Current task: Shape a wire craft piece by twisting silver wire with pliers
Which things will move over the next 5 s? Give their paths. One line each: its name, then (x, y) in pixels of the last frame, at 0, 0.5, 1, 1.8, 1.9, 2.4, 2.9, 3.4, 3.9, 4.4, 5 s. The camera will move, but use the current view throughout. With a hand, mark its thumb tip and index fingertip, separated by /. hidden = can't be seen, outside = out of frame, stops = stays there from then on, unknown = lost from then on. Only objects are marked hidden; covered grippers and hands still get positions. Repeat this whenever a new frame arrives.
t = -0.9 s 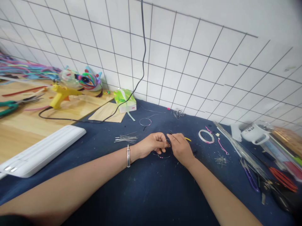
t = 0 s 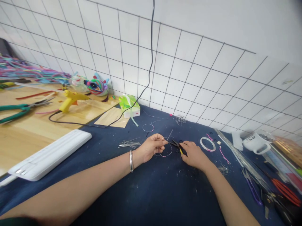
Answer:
right hand: (182, 154)/(180, 144) (184, 152)/(183, 147) (181, 147)/(184, 140) (178, 152)/(176, 145) stops

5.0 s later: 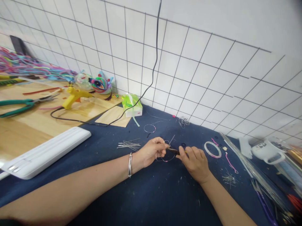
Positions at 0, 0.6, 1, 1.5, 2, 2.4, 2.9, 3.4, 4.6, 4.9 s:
yellow and black needle-nose pliers: (178, 151) (178, 152) (178, 152) (178, 152) (178, 152) (178, 152) (178, 152) (178, 152) (188, 144) (180, 133)
right hand: (180, 157)/(180, 148) (180, 157)/(180, 149) (180, 158)/(180, 148) (179, 158)/(180, 149) (178, 158)/(180, 151) (177, 157)/(180, 151) (178, 157)/(180, 149) (178, 157)/(180, 151) (184, 147)/(183, 146) (176, 137)/(175, 135)

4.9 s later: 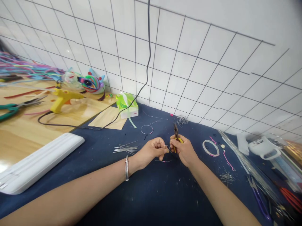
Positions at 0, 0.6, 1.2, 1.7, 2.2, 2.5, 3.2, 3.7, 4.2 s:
yellow and black needle-nose pliers: (177, 136) (176, 139) (178, 138) (178, 138) (177, 137) (184, 133) (177, 150) stops
looped silver wire craft piece: (167, 152) (167, 155) (167, 157) (167, 157) (167, 155) (165, 149) (164, 145) stops
left hand: (168, 151)/(165, 149) (169, 153)/(166, 151) (169, 154)/(166, 153) (169, 154)/(167, 152) (169, 152)/(166, 151) (166, 146)/(163, 145) (164, 143)/(162, 143) stops
right hand: (173, 141)/(172, 138) (173, 143)/(171, 141) (174, 141)/(173, 140) (174, 141)/(173, 140) (174, 140)/(173, 138) (183, 137)/(180, 135) (176, 153)/(176, 148) stops

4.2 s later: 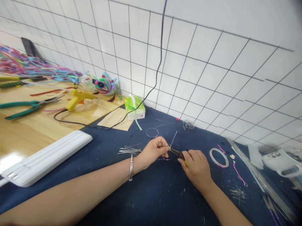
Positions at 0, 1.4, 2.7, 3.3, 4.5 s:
yellow and black needle-nose pliers: (182, 156) (184, 142) (184, 138) (182, 139) (188, 150)
looped silver wire craft piece: (168, 150) (174, 155) (172, 152) (173, 153) (169, 149)
left hand: (171, 147)/(168, 147) (175, 154)/(171, 152) (172, 148)/(172, 148) (173, 151)/(174, 153) (169, 145)/(169, 148)
right hand: (182, 160)/(183, 153) (179, 146)/(180, 143) (180, 140)/(180, 142) (179, 141)/(178, 143) (184, 151)/(185, 148)

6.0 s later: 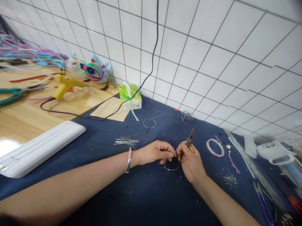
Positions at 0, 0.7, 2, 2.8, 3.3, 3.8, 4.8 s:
yellow and black needle-nose pliers: (189, 144) (187, 148) (179, 149) stops
looped silver wire craft piece: (173, 159) (167, 146) (167, 143) stops
left hand: (174, 155)/(176, 157) (169, 143)/(168, 146) stops
right hand: (184, 145)/(184, 145) (185, 151)/(186, 145) (181, 153)/(182, 147) stops

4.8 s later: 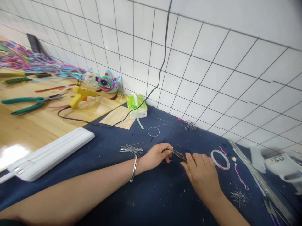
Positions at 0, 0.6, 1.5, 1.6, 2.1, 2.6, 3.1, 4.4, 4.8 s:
looped silver wire craft piece: (172, 152) (172, 152) (171, 164) (170, 164) (172, 161) (171, 156) (172, 154) (170, 151) (170, 151)
left hand: (172, 151)/(172, 155) (172, 151)/(172, 155) (172, 161)/(172, 164) (172, 162)/(171, 165) (173, 159)/(173, 161) (172, 153)/(172, 155) stops
right hand: (185, 163)/(187, 154) (186, 163)/(187, 154) (186, 166)/(184, 160) (185, 167)/(183, 162) (184, 165)/(181, 161) (187, 161)/(187, 156) stops

